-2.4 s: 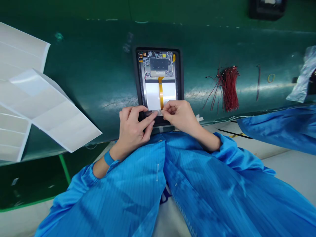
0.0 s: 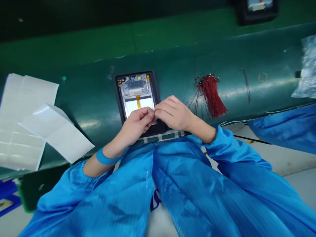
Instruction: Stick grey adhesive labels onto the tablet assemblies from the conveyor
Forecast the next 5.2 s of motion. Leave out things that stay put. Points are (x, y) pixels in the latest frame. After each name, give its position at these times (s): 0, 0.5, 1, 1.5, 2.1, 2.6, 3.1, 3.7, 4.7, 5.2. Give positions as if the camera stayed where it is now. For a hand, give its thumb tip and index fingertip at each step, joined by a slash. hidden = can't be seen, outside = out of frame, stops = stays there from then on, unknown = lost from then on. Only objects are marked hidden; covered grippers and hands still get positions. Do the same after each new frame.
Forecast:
open tablet assembly in black tray: (138, 102) (138, 102) (138, 102) (138, 102) (138, 102) (138, 102) (138, 102) (142, 104) (125, 2) (137, 0)
left hand: (160, 112)/(152, 120) (136, 126)/(137, 121) (140, 135)/(147, 129) (143, 135)/(150, 129) (141, 134)/(149, 127) (116, 82)/(116, 84) (125, 77)/(120, 78) (116, 80)/(112, 76) (41, 82)/(42, 79) outside
right hand: (157, 116)/(157, 116) (152, 126)/(155, 127) (151, 127)/(156, 129) (151, 128)/(155, 130) (153, 129)/(155, 127) (154, 129)/(156, 129) (154, 129)/(156, 129) (155, 131)/(156, 129) (127, 56)/(117, 42) (122, 79)/(116, 75)

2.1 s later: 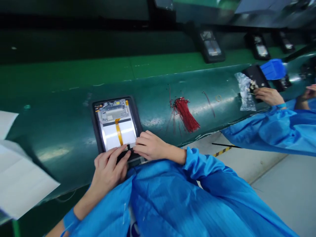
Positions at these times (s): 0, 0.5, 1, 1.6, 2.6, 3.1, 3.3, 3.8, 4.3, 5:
open tablet assembly in black tray: (118, 129) (118, 129) (118, 129) (123, 128) (108, 47) (118, 47) stops
open tablet assembly in black tray: hidden outside outside outside outside outside outside (60, 105) (108, 127) (108, 127)
left hand: (123, 158)/(131, 151) (96, 108)/(97, 110) (107, 103)/(101, 105) (97, 106)/(93, 103) (2, 113)/(3, 110) outside outside (24, 140)/(3, 138) (86, 156)/(74, 150) (132, 131)/(134, 140)
right hand: (137, 151)/(138, 149) (138, 151)/(140, 150) (137, 152)/(140, 151) (139, 154)/(140, 151) (109, 85)/(100, 74) (103, 105)/(97, 101) (104, 105)/(100, 104) (121, 117)/(123, 120) (173, 83)/(177, 86) (135, 133)/(137, 133)

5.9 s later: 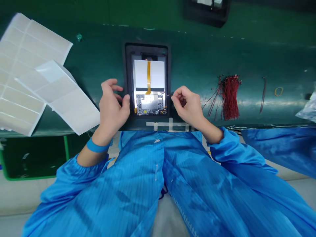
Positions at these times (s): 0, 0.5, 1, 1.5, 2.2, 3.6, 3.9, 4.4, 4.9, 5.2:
small backing sheet of grey labels: (59, 96) (59, 96) (59, 96) (59, 96) (59, 96) (57, 110) (71, 111) (48, 96) (41, 87) (41, 87)
grey adhesive label: hidden hidden hidden hidden hidden outside outside outside (134, 111) (146, 114)
thin red wire: (168, 96) (179, 113) (165, 115) (150, 117) (156, 115) hidden hidden hidden hidden hidden
left hand: (130, 100)/(119, 84) (129, 59)/(114, 42) (148, 121)/(154, 114) (136, 116)/(141, 111) (142, 119)/(153, 116) outside/(17, 97) (37, 98)/(28, 85) (25, 91)/outside (134, 116)/(129, 116) (140, 113)/(137, 118)
right hand: (174, 98)/(175, 101) (184, 115)/(186, 118) (166, 45)/(166, 48) (160, 117)/(160, 122) (159, 117)/(159, 122) (1, 67)/(2, 71) (2, 69)/(22, 76) (22, 79)/(23, 83) (140, 110)/(143, 113) (153, 112)/(153, 114)

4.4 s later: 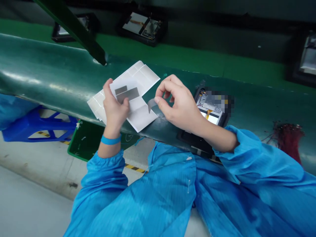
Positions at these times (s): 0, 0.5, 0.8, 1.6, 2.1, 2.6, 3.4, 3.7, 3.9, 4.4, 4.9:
open tablet assembly in black tray: (207, 117) (207, 117) (207, 117) (207, 117) (207, 117) (207, 117) (209, 118) (212, 113) (223, 84) (215, 96) (217, 100)
small backing sheet of grey labels: (133, 104) (145, 101) stops
grey adhesive label: (152, 103) (199, 131) (198, 135) (196, 134) (196, 134) (199, 133) stops
left hand: (129, 100)/(108, 81) (195, 135)/(189, 133) (192, 133)/(186, 136) (189, 131)/(184, 134) (189, 130)/(181, 131) (188, 128)/(192, 123) (205, 94)/(203, 93) unknown
right hand: (158, 100)/(159, 102) (202, 132)/(205, 135) (203, 135)/(201, 137) (201, 134)/(199, 134) (205, 134)/(202, 132) (203, 150)/(199, 143) (204, 147)/(202, 143) (206, 139)/(204, 144) (219, 108)/(215, 111) (211, 124)/(209, 127) (213, 128)/(208, 132)

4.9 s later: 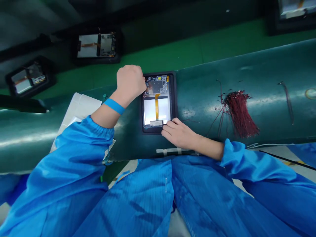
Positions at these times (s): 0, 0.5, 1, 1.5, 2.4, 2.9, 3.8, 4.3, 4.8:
open tablet assembly in black tray: (159, 103) (160, 102) (156, 74) (203, 52) stops
open tablet assembly in black tray: (97, 46) (97, 46) (97, 46) (95, 38) (146, 108) (158, 109) (160, 115) stops
left hand: (141, 79)/(140, 80) (144, 81)/(141, 80) (100, 93)/(97, 94) (100, 102)/(105, 102) (110, 117)/(106, 110) (142, 120)/(135, 109) (145, 134)/(145, 130) (156, 142)/(161, 138) (164, 145)/(166, 138)
right hand: (165, 132)/(166, 134) (165, 132)/(166, 134) (169, 104)/(171, 104) (124, 59)/(123, 55) (178, 101)/(175, 105) (222, 107)/(221, 108) (167, 134)/(170, 139) (169, 135)/(171, 139) (170, 139)/(169, 138)

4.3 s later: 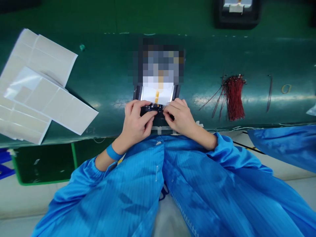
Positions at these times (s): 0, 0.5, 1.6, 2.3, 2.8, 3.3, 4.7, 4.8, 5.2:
small backing sheet of grey labels: (52, 100) (52, 100) (30, 136) (35, 140) (74, 124) (40, 109) stops
grey adhesive label: hidden hidden hidden (9, 121) (52, 111) (153, 102) (161, 110) stops
left hand: (151, 118)/(157, 113) (159, 121)/(163, 115) outside outside/(19, 129) (78, 115)/(35, 97) (103, 107)/(100, 103) (151, 119)/(155, 109) (151, 119)/(153, 109) (142, 87)/(138, 85)
right hand: (165, 111)/(166, 117) (167, 115)/(165, 115) (12, 114)/outside outside/(26, 116) (42, 101)/(55, 104) (155, 99)/(161, 105) (172, 107)/(172, 106) (173, 108)/(171, 106) (168, 123)/(167, 110)

